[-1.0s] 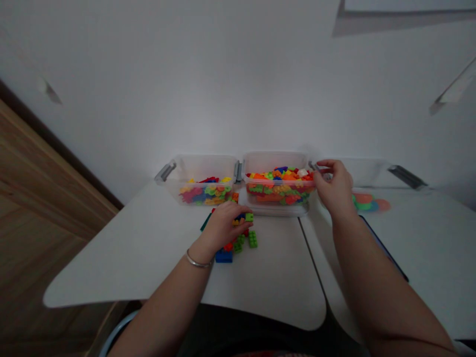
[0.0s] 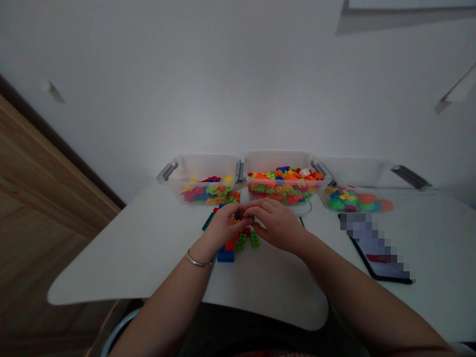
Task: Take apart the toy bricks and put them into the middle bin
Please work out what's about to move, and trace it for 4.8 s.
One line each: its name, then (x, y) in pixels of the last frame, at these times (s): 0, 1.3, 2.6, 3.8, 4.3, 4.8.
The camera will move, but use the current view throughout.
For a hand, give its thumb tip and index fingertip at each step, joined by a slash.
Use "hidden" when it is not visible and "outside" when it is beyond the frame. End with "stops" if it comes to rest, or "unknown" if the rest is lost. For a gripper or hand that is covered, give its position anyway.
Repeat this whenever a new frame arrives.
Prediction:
long lime green brick: (254, 239) (254, 239) (255, 238) (292, 172) (292, 172) hidden
left hand: (251, 220)/(250, 217) (232, 212)/(232, 208) (235, 214)/(233, 212) (233, 215)/(232, 212) (234, 214)/(234, 211) (233, 214)/(234, 207)
right hand: (253, 220)/(245, 218) (301, 176)/(296, 172) (259, 245)/(252, 234) (300, 177)/(298, 167) (262, 209)/(254, 204) (251, 231)/(237, 225)

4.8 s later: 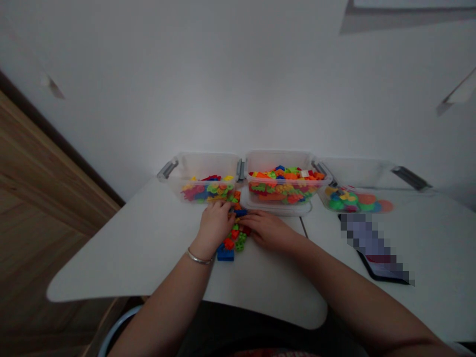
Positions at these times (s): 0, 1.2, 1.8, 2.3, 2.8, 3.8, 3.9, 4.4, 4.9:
thin peach brick: hidden (262, 198) (303, 167) hidden hidden hidden hidden hidden hidden
long yellow brick: hidden (243, 222) (243, 222) (243, 222) (243, 222) (253, 225) (253, 223) (295, 177) (305, 171)
left hand: (232, 213)/(233, 206) (233, 217)/(233, 210) (233, 218)/(231, 212) (234, 219)/(233, 211) (236, 219)/(239, 213) (240, 220)/(242, 215) (240, 220)/(242, 216) (239, 221)/(241, 214) (241, 224)/(243, 216)
right hand: (251, 230)/(236, 224) (272, 201)/(270, 200) (305, 176)/(296, 176) (300, 180)/(295, 170) (255, 223)/(249, 221) (261, 224)/(258, 224) (260, 222)/(258, 222) (298, 186)/(304, 190) (308, 177)/(310, 180)

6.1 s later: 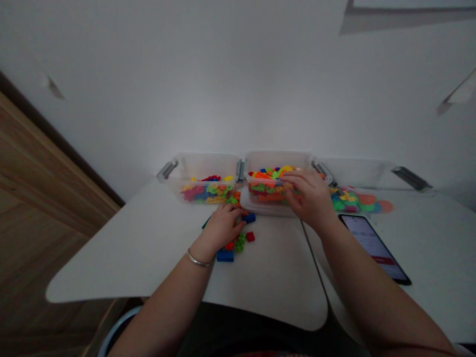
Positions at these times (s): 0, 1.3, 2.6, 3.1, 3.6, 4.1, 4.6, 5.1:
blue brick: (250, 218) (258, 222) (283, 173) stops
small red brick: (251, 237) (251, 237) (251, 237) (251, 237) (251, 235) (258, 231) (267, 205) (297, 175)
right hand: (286, 188)/(279, 181) (262, 225)/(256, 219) (288, 184)/(287, 178) (288, 184)/(286, 173) (253, 238)/(246, 235) (259, 232)/(256, 235) (267, 207)/(266, 207) (296, 180)/(297, 180)

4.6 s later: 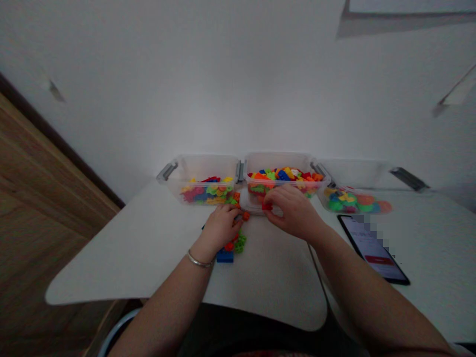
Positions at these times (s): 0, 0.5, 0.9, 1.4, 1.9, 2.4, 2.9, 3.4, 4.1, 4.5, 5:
small red brick: (266, 206) (296, 177) hidden hidden hidden hidden hidden hidden hidden hidden hidden
small orange brick: (246, 216) (246, 216) (246, 216) (246, 216) (253, 220) (250, 229) (253, 232) (302, 175) hidden hidden hidden
large blue brick: (225, 257) (225, 257) (225, 257) (225, 257) (225, 257) (225, 257) (225, 257) (225, 257) (225, 257) (225, 257) (233, 261)
bunch of colorful bricks: (236, 243) (236, 243) (236, 243) (236, 243) (236, 243) (236, 243) (236, 243) (236, 243) (236, 243) (228, 237) (243, 244)
left hand: (241, 221)/(244, 215) (240, 221)/(243, 215) (240, 222)/(243, 216) (242, 223)/(245, 218) (252, 230)/(256, 224) (247, 219)/(248, 220) (235, 212)/(237, 210) (234, 215)/(233, 212) (232, 210)/(231, 206) (215, 227)/(210, 213) (235, 229)/(231, 209)
right hand: (266, 208)/(266, 208) (295, 181)/(296, 182) (287, 188)/(288, 185) (270, 201)/(266, 200) (257, 224)/(253, 218) (261, 225)/(256, 222) (253, 232)/(250, 232) (296, 181)/(294, 173) (276, 198)/(269, 186) (240, 238)/(231, 220) (241, 265)/(230, 222)

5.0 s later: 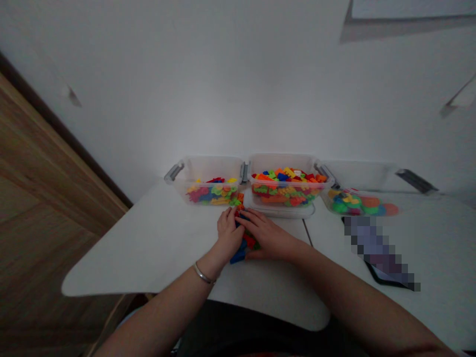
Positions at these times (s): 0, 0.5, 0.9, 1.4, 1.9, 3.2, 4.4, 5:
large blue brick: (238, 257) (270, 255) (276, 251) (277, 235) (284, 188) (283, 177) stops
lime green brick: hidden hidden hidden (266, 234) (266, 234) (266, 234) (277, 232) (279, 197)
bunch of colorful bricks: (248, 239) (256, 233) (255, 231) (249, 227) stops
left hand: (240, 226)/(236, 208) (245, 206)/(248, 196) (248, 205)/(255, 204) (237, 202)/(244, 204) (237, 204)/(243, 207) (239, 205)/(244, 207) stops
right hand: (246, 260)/(236, 219) (258, 251)/(245, 218) (269, 250)/(250, 214) (284, 238)/(275, 233) (283, 194)/(278, 184) (287, 189)/(283, 185) (278, 240)/(275, 232) (278, 202)/(274, 196)

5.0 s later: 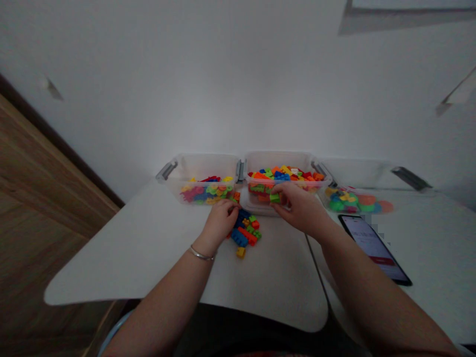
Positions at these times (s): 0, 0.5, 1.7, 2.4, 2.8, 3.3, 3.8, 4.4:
lime green brick: (275, 197) (299, 180) (288, 176) stops
small orange brick: (256, 225) (256, 225) (256, 225) (256, 225) (257, 224) (258, 224) (308, 170) (305, 177)
right hand: (274, 203)/(271, 196) (294, 182)/(301, 178) (290, 183)/(292, 170) (261, 235)/(252, 221) (261, 228)/(257, 224) (260, 229)/(259, 228) (307, 175)/(312, 177) (315, 171)/(317, 163)

